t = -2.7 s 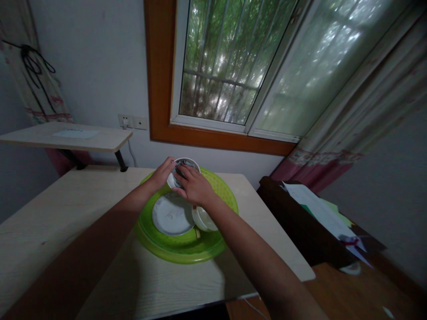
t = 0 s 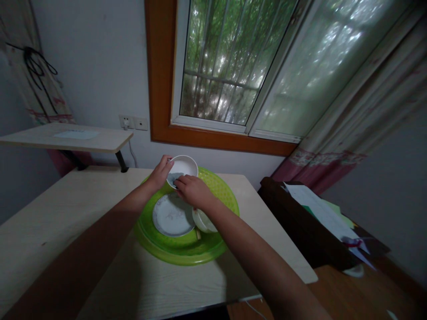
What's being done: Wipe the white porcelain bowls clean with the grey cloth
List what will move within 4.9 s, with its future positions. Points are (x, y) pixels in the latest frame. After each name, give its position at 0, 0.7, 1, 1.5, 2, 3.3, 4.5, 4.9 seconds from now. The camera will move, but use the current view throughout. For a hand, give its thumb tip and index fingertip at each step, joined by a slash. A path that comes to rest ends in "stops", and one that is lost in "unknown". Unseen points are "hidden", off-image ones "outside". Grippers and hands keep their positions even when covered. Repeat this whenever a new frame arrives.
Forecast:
grey cloth: (175, 179) (185, 167) (185, 170) (177, 180) (177, 174) (175, 177) (180, 176) (174, 177)
right hand: (177, 191)/(176, 185) (176, 192)/(177, 171) (178, 190)/(185, 178) (181, 189)/(180, 187) (179, 195)/(173, 182) (180, 187)/(175, 181) (181, 184)/(182, 184) (173, 193)/(173, 182)

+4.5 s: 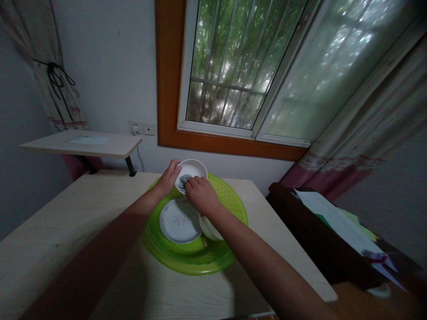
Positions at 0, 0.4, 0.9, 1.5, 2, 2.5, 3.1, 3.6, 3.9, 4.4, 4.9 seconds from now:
right hand: (188, 190)/(188, 189) (179, 198)/(179, 187) (186, 187)/(191, 179) (183, 192)/(187, 188) (177, 203)/(177, 185) (186, 187)/(190, 183) (179, 200)/(178, 185) (176, 200)/(177, 183) (178, 197)/(182, 178) (180, 195)/(189, 192) (183, 198)/(179, 187)

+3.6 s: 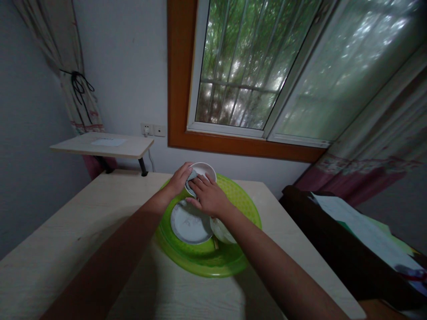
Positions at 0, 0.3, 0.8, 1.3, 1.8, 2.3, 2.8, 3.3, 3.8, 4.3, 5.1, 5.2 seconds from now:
grey cloth: (193, 180) (197, 178) (195, 182) (190, 186) (198, 177) (196, 177) (194, 180) (199, 173) (192, 185) (198, 175) (191, 181) (193, 179)
right hand: (187, 201)/(188, 183) (189, 197)/(193, 179) (191, 196)/(199, 193) (194, 198)/(189, 188) (189, 198)/(192, 178) (191, 194)/(197, 184) (190, 200)/(189, 188) (191, 196)/(193, 177) (194, 196)/(197, 193) (189, 198)/(193, 178) (192, 198)/(193, 190) (196, 192)/(198, 188)

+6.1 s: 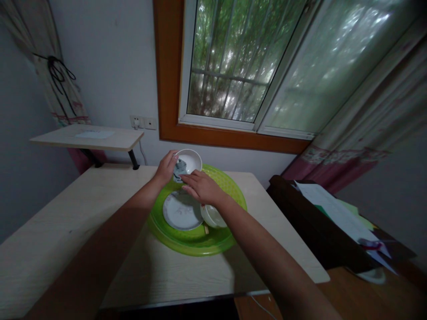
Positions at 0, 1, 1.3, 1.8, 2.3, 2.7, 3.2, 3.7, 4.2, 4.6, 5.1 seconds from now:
right hand: (183, 188)/(180, 179) (182, 192)/(177, 178) (184, 187)/(184, 180) (186, 184)/(187, 178) (183, 188)/(179, 180) (186, 185)/(188, 173) (184, 194)/(180, 178) (190, 186)/(187, 177) (184, 192)/(180, 176) (184, 190)/(181, 179) (190, 186)/(186, 179)

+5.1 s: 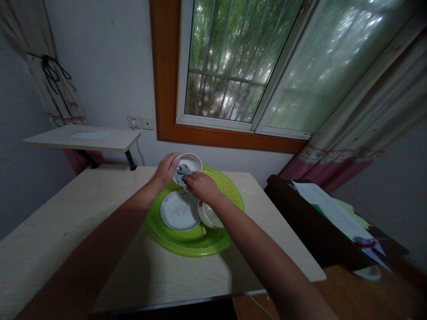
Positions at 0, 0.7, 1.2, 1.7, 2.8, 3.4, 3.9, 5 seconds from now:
grey cloth: (185, 173) (187, 171) (189, 169) (179, 174) (181, 173) (191, 167) (192, 166) (186, 171)
left hand: (179, 160)/(183, 156) (177, 159)/(179, 152) (177, 157)/(179, 155) (176, 157)/(177, 154) (176, 156)/(178, 152) (177, 157)/(173, 154) (175, 158)/(179, 156) (176, 158)/(177, 155)
right hand: (188, 186)/(183, 180) (187, 183)/(185, 179) (192, 178)/(189, 177) (181, 194)/(175, 178) (183, 189)/(179, 179) (192, 176)/(191, 175) (194, 176)/(192, 175) (180, 189)/(182, 179)

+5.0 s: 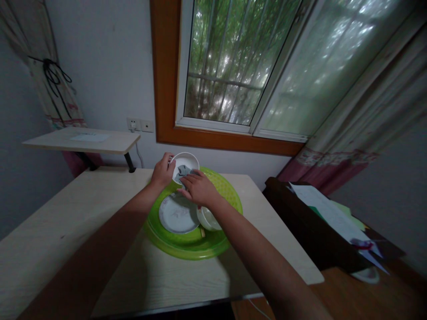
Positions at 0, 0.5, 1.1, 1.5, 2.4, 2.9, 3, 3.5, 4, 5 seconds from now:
grey cloth: (185, 173) (185, 174) (181, 176) (186, 174) (188, 173) (184, 174) (185, 173) (190, 169) (192, 166) (183, 175)
left hand: (175, 161)/(176, 158) (175, 161)/(177, 158) (176, 161)/(180, 158) (176, 161)/(179, 158) (176, 160)/(179, 156) (177, 161)/(180, 157) (176, 160)/(180, 155) (176, 170)/(179, 155) (178, 163)/(176, 158) (176, 164)/(179, 155)
right hand: (179, 191)/(181, 182) (182, 185)/(182, 183) (181, 187)/(178, 181) (182, 189)/(181, 181) (188, 188)/(182, 178) (187, 190)/(175, 180) (187, 189)/(176, 177) (189, 182)/(186, 180) (192, 179)/(188, 176) (179, 196)/(176, 180)

